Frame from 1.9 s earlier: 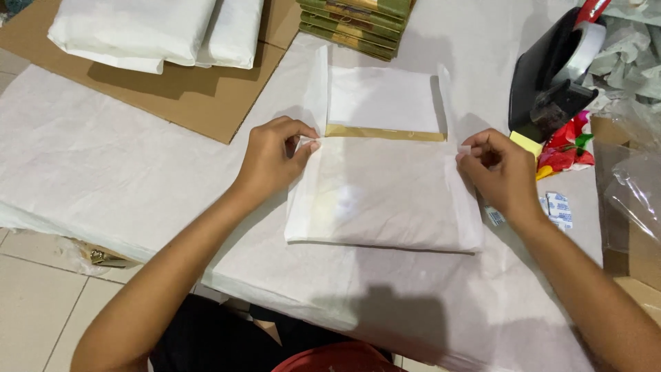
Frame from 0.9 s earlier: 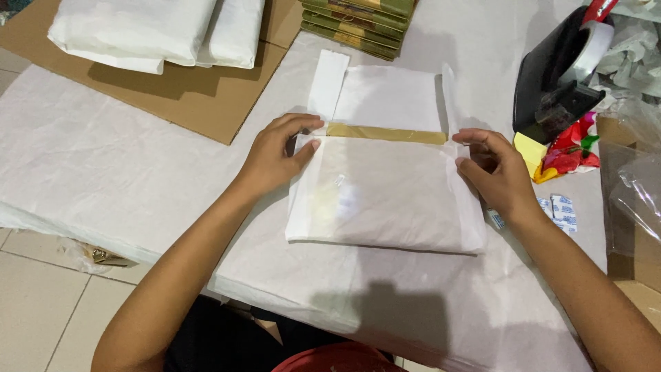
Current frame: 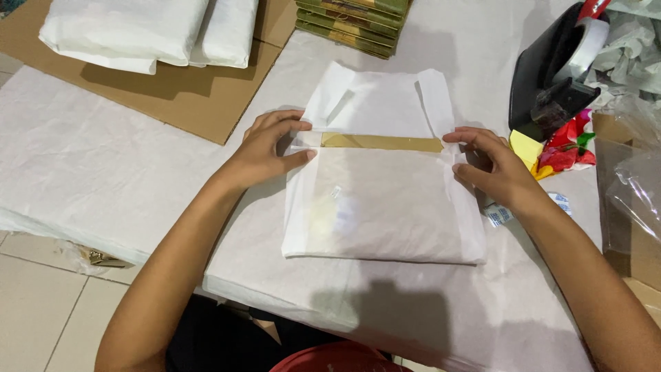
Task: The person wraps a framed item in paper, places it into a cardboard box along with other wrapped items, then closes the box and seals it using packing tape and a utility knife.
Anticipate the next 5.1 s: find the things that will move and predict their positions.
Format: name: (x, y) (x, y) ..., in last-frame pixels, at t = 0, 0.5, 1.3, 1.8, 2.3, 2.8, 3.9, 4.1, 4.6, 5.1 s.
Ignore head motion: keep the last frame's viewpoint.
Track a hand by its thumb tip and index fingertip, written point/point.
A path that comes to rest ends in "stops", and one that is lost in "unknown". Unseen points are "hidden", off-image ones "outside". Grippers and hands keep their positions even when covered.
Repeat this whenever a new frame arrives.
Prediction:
left hand: (312, 156)/(312, 128) (311, 154)/(313, 129) (314, 149)/(293, 112) (316, 148)/(316, 121) (311, 152)/(319, 137) (314, 153)/(319, 139) (394, 235)/(419, 200) (401, 235)/(427, 191) (399, 234)/(418, 190) (398, 233)/(414, 198)
right hand: (456, 170)/(448, 138) (460, 171)/(444, 140) (453, 165)/(452, 140) (448, 160)/(480, 131) (454, 156)/(451, 142) (448, 179)/(442, 139) (444, 171)/(444, 157) (445, 171)/(443, 156) (497, 183)/(451, 160) (442, 229)/(443, 188)

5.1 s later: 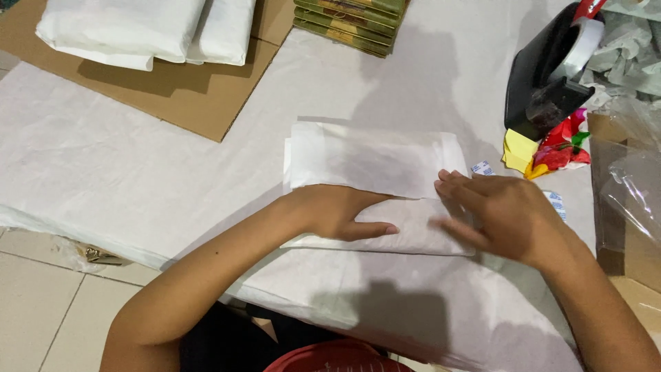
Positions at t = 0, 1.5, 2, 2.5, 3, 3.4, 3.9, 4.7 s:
left hand: (392, 228)/(409, 194) (348, 221)/(375, 191) (350, 222)/(377, 196) stops
right hand: (437, 225)/(439, 185) (427, 254)/(420, 191) (525, 133)/(516, 147) (600, 78)/(578, 68) (620, 78)/(595, 67) (653, 80)/(618, 72) (607, 101)/(589, 103) (575, 109)/(578, 100)

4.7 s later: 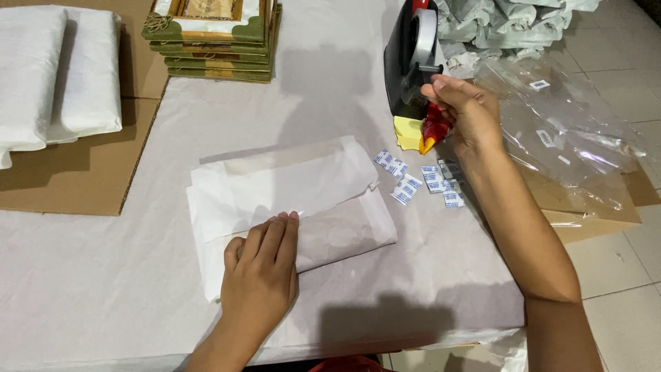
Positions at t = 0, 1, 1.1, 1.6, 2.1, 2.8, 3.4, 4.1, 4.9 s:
frame wrapped in white paper: (288, 211) (290, 209) (291, 211) (291, 211) (292, 212) (292, 212) (298, 212) (304, 208) (307, 207)
strip of clear tape: hidden hidden hidden (429, 70) (425, 79) (423, 84) (335, 190) (296, 205) hidden
right hand: (432, 86)/(434, 77) (437, 83)/(434, 78) (432, 87)/(431, 82) (440, 78)/(438, 71) (426, 82)/(427, 89) (424, 83)/(430, 96) (343, 177)/(336, 182) (302, 216)/(294, 194) (351, 195)/(366, 183)

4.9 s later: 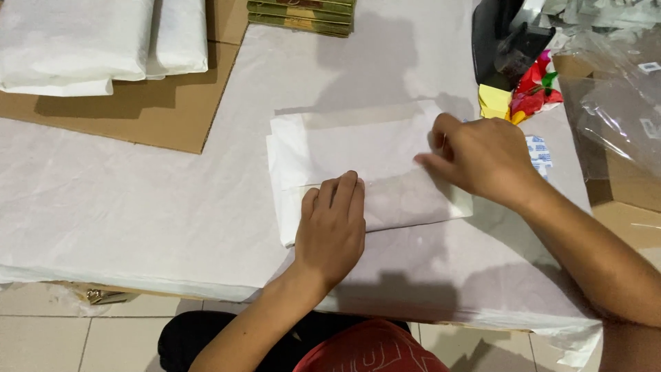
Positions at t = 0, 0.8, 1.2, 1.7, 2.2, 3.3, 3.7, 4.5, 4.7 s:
frame wrapped in white paper: (368, 172) (409, 111) (412, 8) (408, 35) (417, 42) stops
stack of white wrapped packages: (99, 38) (99, 38) (99, 38) (99, 38) (99, 38) (99, 38) (99, 38) (120, 19) (113, 14)
left hand: (351, 208)/(359, 186) (329, 211)/(297, 158) (351, 229)/(337, 183) (350, 226)/(336, 183) (253, 245)/(237, 191) (161, 234)/(141, 173) (147, 211)/(138, 173) outside outside
right hand: (428, 161)/(443, 150) (476, 84)/(483, 70) (452, 47)/(432, 4) (386, 95)/(386, 53) (419, 273)/(404, 217) (422, 286)/(419, 226) (422, 279)/(413, 217) (185, 9)/(204, 9) outside

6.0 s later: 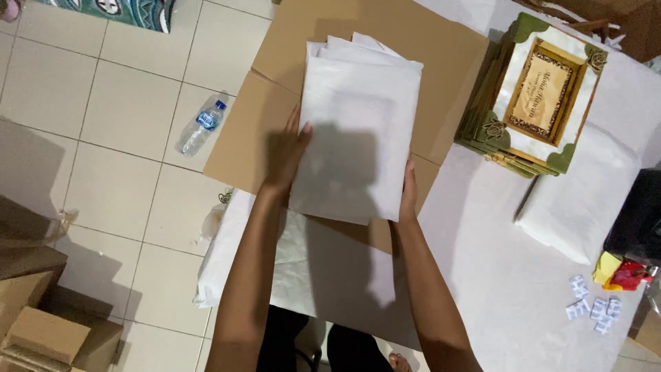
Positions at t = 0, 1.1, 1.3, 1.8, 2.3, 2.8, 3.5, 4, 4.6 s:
stack of white wrapped packages: (356, 134) (390, 174) (449, 223) (610, 251) (617, 221) (603, 205) (607, 201) stops
brown cardboard box: (284, 88) (284, 88) (284, 88) (284, 88) (284, 88) (284, 88) (284, 88) (329, 128) (341, 128)
left hand: (308, 118)/(300, 101) (353, 144)/(342, 142) (436, 186)/(411, 176) (631, 211)/(583, 189) outside/(613, 170) (634, 156)/(582, 176) (449, 227)/(452, 219) (253, 163)/(220, 148) (231, 152)/(227, 145)
right hand: (412, 158)/(399, 139) (472, 180)/(453, 164) (540, 241)/(518, 218) outside/(651, 279) outside/(648, 240) outside/(655, 219) (637, 288)/(637, 277) (414, 222)/(432, 197) (395, 223)/(415, 199)

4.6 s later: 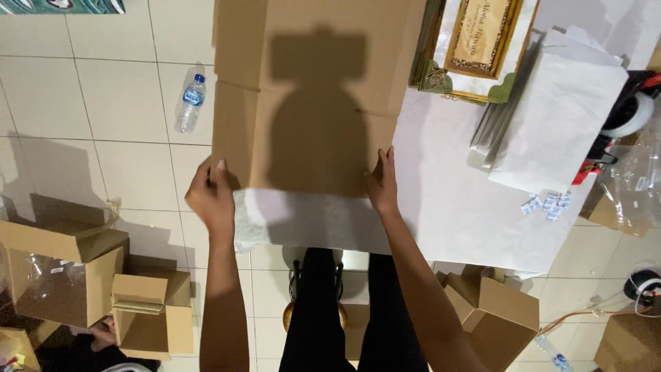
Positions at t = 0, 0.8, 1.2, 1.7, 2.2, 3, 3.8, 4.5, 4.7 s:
brown cardboard box: (313, 88) (365, 144) (397, 150) (378, 177) (383, 197) (392, 217) (421, 218) stops
left hand: (221, 162)/(217, 157) (387, 368)/(378, 352) outside/(395, 320) (395, 327)/(369, 277) (362, 348)/(344, 306) outside outside/(323, 334) outside/(347, 289) outside/(372, 297)
right hand: (367, 172)/(382, 148) (396, 329)/(386, 264) (441, 363)/(448, 296) (446, 342)/(441, 305) (476, 355)/(484, 323) (513, 344)/(516, 316) (553, 321)/(555, 300) outside/(605, 313) outside/(608, 310)

